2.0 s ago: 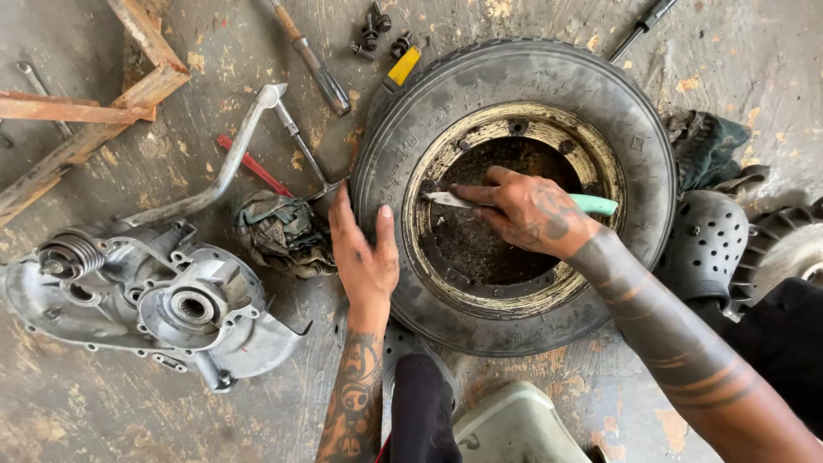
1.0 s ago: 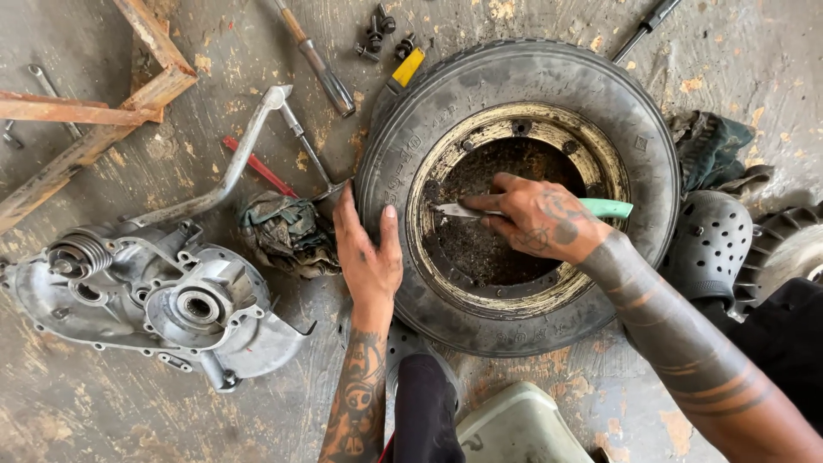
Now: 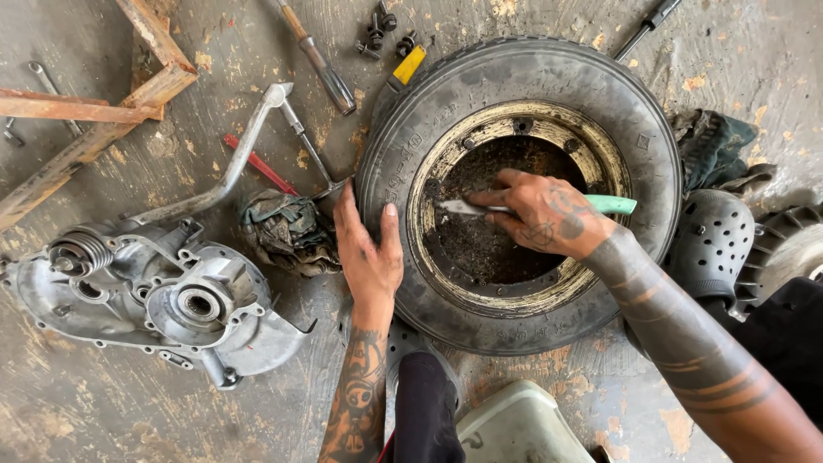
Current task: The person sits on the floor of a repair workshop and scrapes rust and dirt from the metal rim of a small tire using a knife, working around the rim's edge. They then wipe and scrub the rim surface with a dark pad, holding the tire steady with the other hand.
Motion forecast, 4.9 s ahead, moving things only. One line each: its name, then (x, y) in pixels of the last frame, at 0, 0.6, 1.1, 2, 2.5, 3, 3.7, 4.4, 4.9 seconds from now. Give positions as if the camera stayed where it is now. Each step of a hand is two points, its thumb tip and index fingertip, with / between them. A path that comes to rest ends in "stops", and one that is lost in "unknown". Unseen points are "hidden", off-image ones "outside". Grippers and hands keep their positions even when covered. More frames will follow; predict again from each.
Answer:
knife with green handle: (535, 206) (533, 203) (529, 204) (525, 225) (496, 264) (495, 254) (490, 248) (501, 251) (511, 236)
left hand: (392, 208)/(354, 181) (392, 210)/(353, 182) (391, 207)/(352, 181) (399, 207)/(351, 177) (440, 230)/(363, 170) (442, 228)/(363, 171) (446, 218)/(363, 166) (444, 219)/(364, 166) (393, 223)/(365, 173)
right hand: (490, 216)/(473, 202) (486, 215)/(467, 197) (480, 211)/(462, 193) (481, 222)/(466, 199) (462, 263)/(453, 227) (466, 251)/(455, 222) (468, 246)/(457, 219) (469, 247)/(455, 221) (479, 239)/(461, 214)

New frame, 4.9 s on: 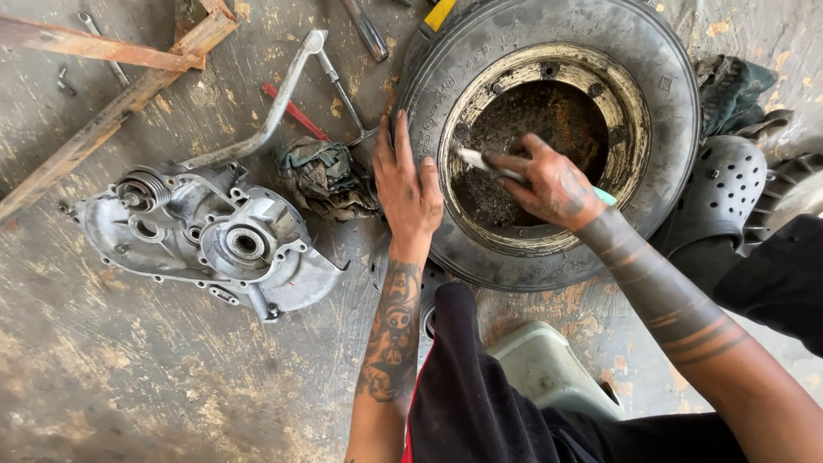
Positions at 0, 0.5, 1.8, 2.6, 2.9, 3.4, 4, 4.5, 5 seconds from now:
small tire with rusty cream metal rim: (547, 144) (545, 144) (548, 144) (546, 145) (545, 145) (542, 138) (546, 142) (539, 126) (525, 127)
knife with green handle: (536, 176) (546, 159) (543, 162) (555, 147) (554, 143) (719, 67) (673, 128) (636, 158) (531, 131)
left hand: (430, 157)/(402, 111) (423, 155)/(405, 114) (424, 158)/(406, 113) (426, 162)/(405, 116) (427, 163)/(405, 117) (463, 187)/(385, 152) (461, 164)/(403, 89) (450, 84)/(409, 33) (418, 147)/(386, 117)
right hand: (505, 180)/(488, 157) (507, 176)/(490, 167) (511, 177)/(493, 168) (517, 149)/(504, 129) (520, 147)/(508, 124) (680, 31)/outside (651, 123)/(654, 89) (598, 151)/(589, 121) (507, 125)/(498, 112)

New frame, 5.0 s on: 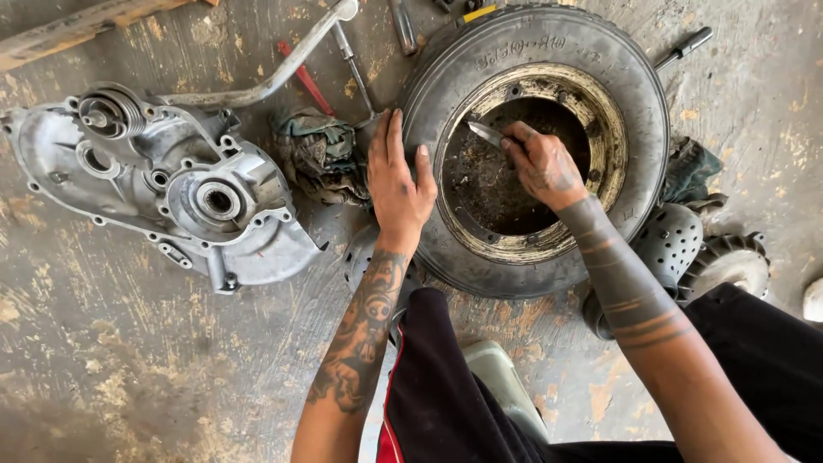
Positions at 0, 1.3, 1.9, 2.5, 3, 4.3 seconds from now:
right hand: (509, 148)/(501, 134) (505, 153)/(502, 146) (502, 159)/(500, 147) (504, 157)/(502, 152) (507, 166)/(502, 154) (494, 164)/(485, 154)

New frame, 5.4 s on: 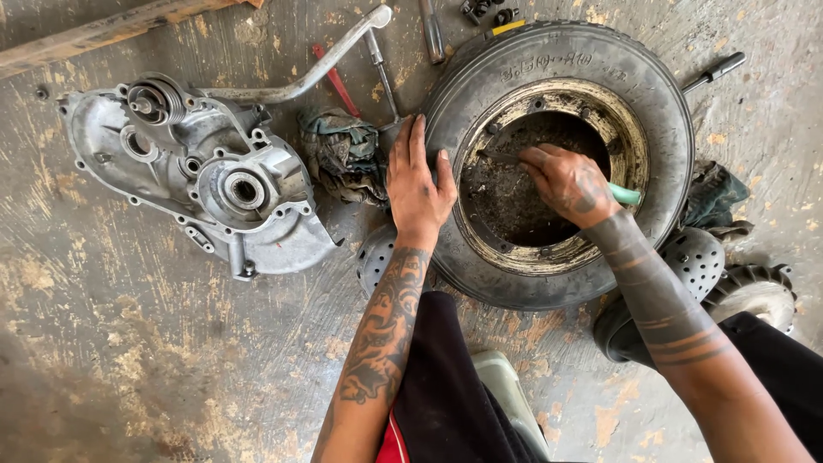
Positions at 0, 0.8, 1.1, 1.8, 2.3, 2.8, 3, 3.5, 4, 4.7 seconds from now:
knife with green handle: (559, 175) (559, 168) (545, 177) (556, 161) (556, 161) (556, 160) (557, 159) (559, 162) (558, 168) (555, 156)
right hand: (525, 166)/(522, 159) (529, 158)/(521, 144) (508, 183)/(500, 173) (515, 175)/(509, 169) (513, 171)/(506, 167) (511, 165)/(507, 164) (511, 168)/(506, 167) (514, 171)/(511, 164) (514, 179)/(511, 177) (513, 169)/(508, 167)

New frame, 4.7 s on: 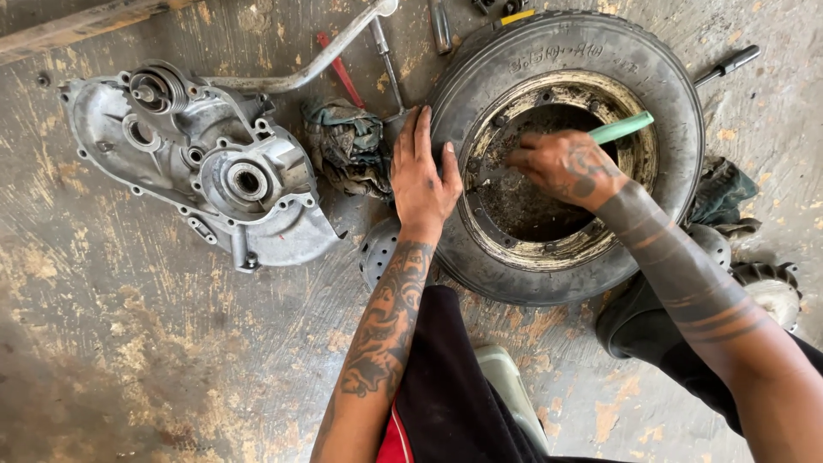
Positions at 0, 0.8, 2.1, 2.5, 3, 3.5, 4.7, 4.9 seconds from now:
small tire with rusty cream metal rim: (566, 159) (550, 160) (549, 191) (553, 189) (555, 193) (557, 189) (546, 196) (544, 197)
knife with green handle: (562, 152) (704, 68) (504, 220) (487, 233) (480, 223) (533, 235) (604, 122) (603, 121)
left hand: (449, 147)/(429, 107) (463, 199)/(401, 151) (465, 126)/(444, 86) (462, 125)/(441, 88) (461, 127)/(440, 90) (462, 126)/(440, 89) (462, 136)/(442, 98) (462, 135)/(441, 99)
right hand: (520, 164)/(514, 163) (692, 45)/(689, 46) (497, 197)/(498, 180) (482, 204)/(496, 172) (483, 189)/(498, 166) (510, 204)/(530, 163) (568, 131)/(539, 131) (563, 133)/(535, 134)

